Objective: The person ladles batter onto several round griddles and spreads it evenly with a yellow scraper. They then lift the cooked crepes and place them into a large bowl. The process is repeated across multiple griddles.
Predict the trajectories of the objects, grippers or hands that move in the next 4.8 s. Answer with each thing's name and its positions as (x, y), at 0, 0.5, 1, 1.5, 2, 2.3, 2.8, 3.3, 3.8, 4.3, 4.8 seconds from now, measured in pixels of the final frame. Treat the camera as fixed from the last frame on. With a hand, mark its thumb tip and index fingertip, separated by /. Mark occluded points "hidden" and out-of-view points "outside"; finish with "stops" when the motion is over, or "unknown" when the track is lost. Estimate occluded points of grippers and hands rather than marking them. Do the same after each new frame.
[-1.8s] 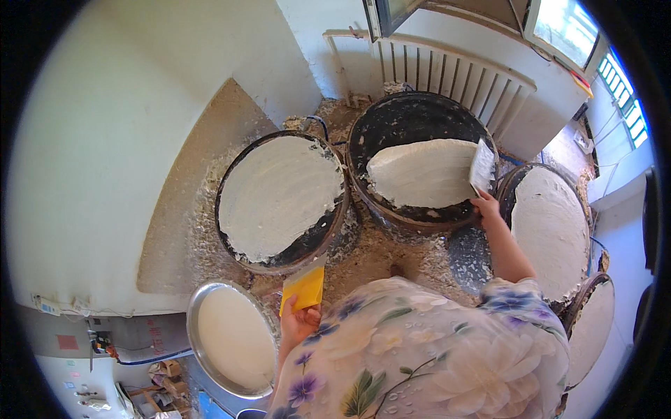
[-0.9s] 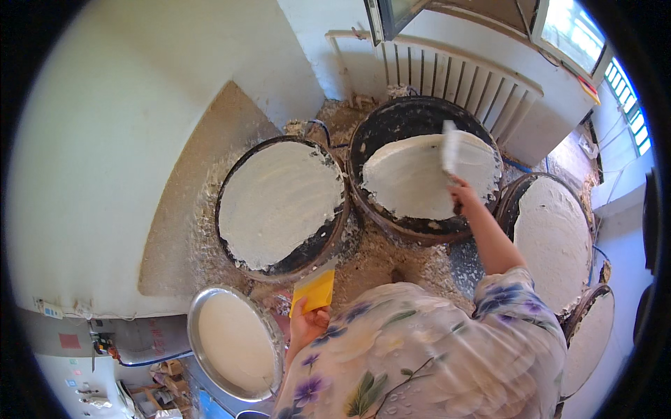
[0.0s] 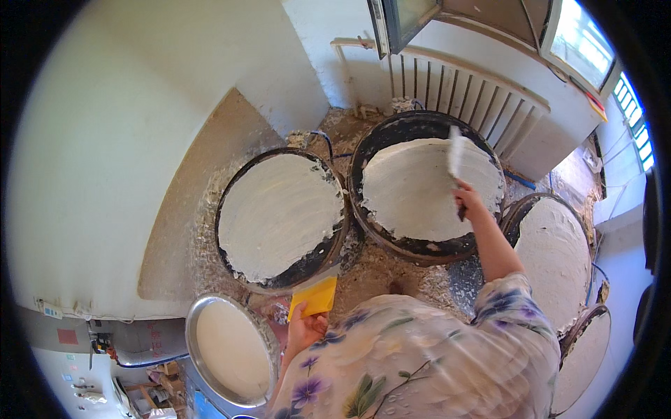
yellow plastic scraper: (313, 295) (315, 287) (319, 283) (316, 284) (340, 265) (343, 263) (314, 298) (308, 335) (288, 398) (304, 383) (399, 354)
metal batter spreader with wooden handle: (455, 157) (429, 148) (419, 144) (440, 135) (506, 193) (516, 189) (430, 116) (261, 268) (276, 345) (270, 349) (270, 349)
left hand: (303, 301)/(316, 296) (305, 294)/(316, 287) (308, 289)/(321, 283) (306, 290)/(317, 285) (327, 270)/(340, 268) (330, 266)/(344, 266) (308, 303)/(315, 298) (301, 343)/(309, 337) (284, 405)/(290, 397) (302, 388)/(311, 384) (363, 395)/(372, 387)
right hand: (453, 193)/(455, 182) (450, 172)/(447, 172) (432, 180)/(430, 169) (453, 155)/(452, 155) (505, 225)/(506, 217) (516, 227)/(518, 216) (441, 136)/(441, 138) (296, 275)/(283, 272) (299, 364)/(300, 362) (345, 381)/(344, 369) (417, 365)/(417, 358)

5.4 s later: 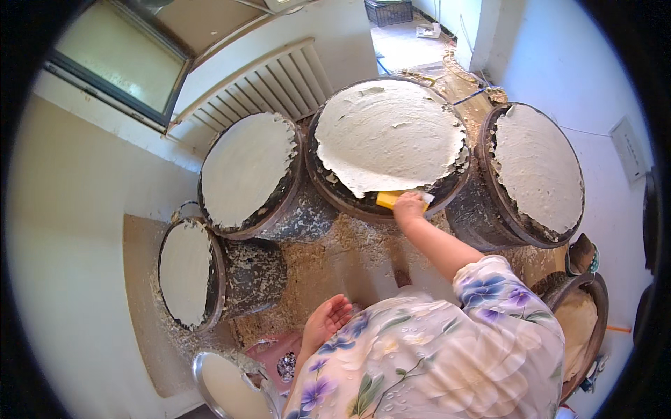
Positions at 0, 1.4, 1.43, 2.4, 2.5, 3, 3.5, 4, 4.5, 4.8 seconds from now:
yellow plastic scraper: (402, 199) (468, 108) (472, 113) (466, 293) (466, 300) (509, 327) (548, 385) (542, 379) (543, 355) (469, 346)
large round crepe: (389, 135) (391, 133) (392, 132) (381, 154) (379, 159) (444, 219) (578, 341) (562, 342) stops
left hand: (326, 305)/(338, 299) (386, 194)/(387, 186) (385, 190)/(385, 185) (374, 195)/(370, 196) (376, 200)/(372, 201) (488, 203)/(492, 187) unknown
right hand: (402, 205)/(408, 199) (470, 118)/(470, 112) (473, 124)/(473, 118) (462, 307)/(465, 298) (461, 316)/(465, 306) (511, 331)/(508, 324) (547, 391)/(547, 382) (540, 381)/(538, 378) (539, 361)/(539, 355) (476, 361)/(477, 351)

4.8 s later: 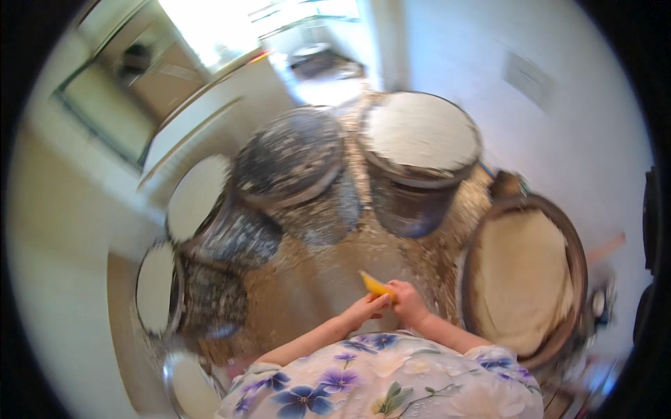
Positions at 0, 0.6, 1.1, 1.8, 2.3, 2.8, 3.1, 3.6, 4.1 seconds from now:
yellow plastic scraper: (377, 286) (218, 365) (242, 405) (233, 411) outside outside (240, 415) (235, 418) outside
metal batter spreader with wooden handle: hidden (208, 378) (208, 378) (204, 380) (193, 369) (204, 379) (208, 364) (197, 369) (211, 378)
long-handled metal ladle: hidden hidden hidden hidden (198, 418) (197, 414) (207, 405) (204, 395) (193, 407)
left hand: (383, 295)/(388, 295) (219, 371)/(221, 367) (237, 407)/(242, 401) (231, 409)/(234, 410) outside outside (242, 417)/outside outside/(238, 417) outside
right hand: (393, 301)/(389, 289) (247, 332)/(255, 336) (213, 334)/(216, 336) (225, 360)/(226, 361) (197, 341)/(200, 342) (215, 359)/(219, 354) (224, 345)/(232, 340) (215, 358)/(220, 355) (237, 365)/(240, 359)

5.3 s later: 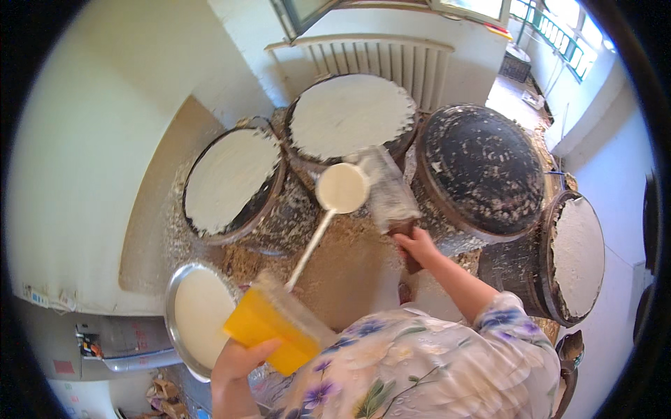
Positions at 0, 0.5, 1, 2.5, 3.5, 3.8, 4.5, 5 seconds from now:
yellow plastic scraper: (277, 325) (443, 247) (455, 233) (240, 355) (283, 285) (277, 283) (333, 258) (376, 237)
metal batter spreader with wooden handle: (387, 192) (502, 209) (498, 206) (512, 221) (460, 188) (526, 210) (528, 202) (459, 161)
long-handled metal ladle: (329, 215) (480, 183) (515, 161) hidden hidden hidden hidden hidden
left hand: (276, 344)/(270, 320) (429, 254)/(431, 247) (450, 241)/(454, 237) (237, 354)/(238, 355) (276, 288)/(282, 285) (273, 286)/(280, 280) unknown
right hand: (396, 237)/(400, 243) (492, 237)/(487, 244) (497, 244)/(501, 232) (496, 250)/(503, 239) (475, 227)/(471, 216) (519, 241)/(521, 230) (521, 228)/(521, 220) (483, 197)/(476, 189)

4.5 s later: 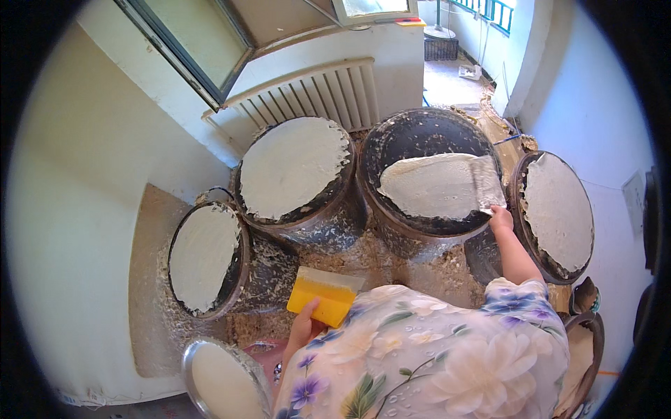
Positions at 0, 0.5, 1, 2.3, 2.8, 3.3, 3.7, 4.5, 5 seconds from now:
yellow plastic scraper: (305, 313) (337, 284) (326, 284) (338, 266) (338, 261) (336, 258) (349, 246) (339, 272) (320, 324)
metal batter spreader with wooden handle: (488, 185) (405, 175) (450, 158) (402, 149) (450, 135) (419, 130) (484, 151) (435, 117) (234, 242)
right hand: (488, 214)/(486, 206) (439, 200)/(430, 194) (447, 194)/(449, 183) (431, 166)/(425, 164) (448, 164)/(448, 154) (436, 146)/(434, 147) (491, 171)/(489, 171) (444, 130)/(444, 131) (272, 241)/(259, 241)

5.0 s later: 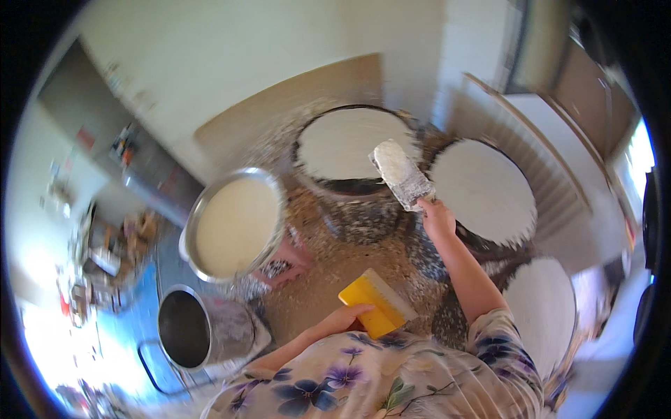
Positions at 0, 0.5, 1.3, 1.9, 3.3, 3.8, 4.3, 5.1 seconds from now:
yellow plastic scraper: (376, 304) (278, 312) (315, 327) (361, 397) outside outside outside outside
metal batter spreader with wooden handle: (403, 176) (254, 232) (263, 251) stops
left hand: (371, 306)/(378, 307) (273, 316)/(286, 316) (307, 327)/(316, 330) (356, 396)/(359, 394) outside outside outside outside
right hand: (426, 216)/(420, 203) (270, 249)/(269, 252) (423, 402)/(425, 400) outside outside outside stops

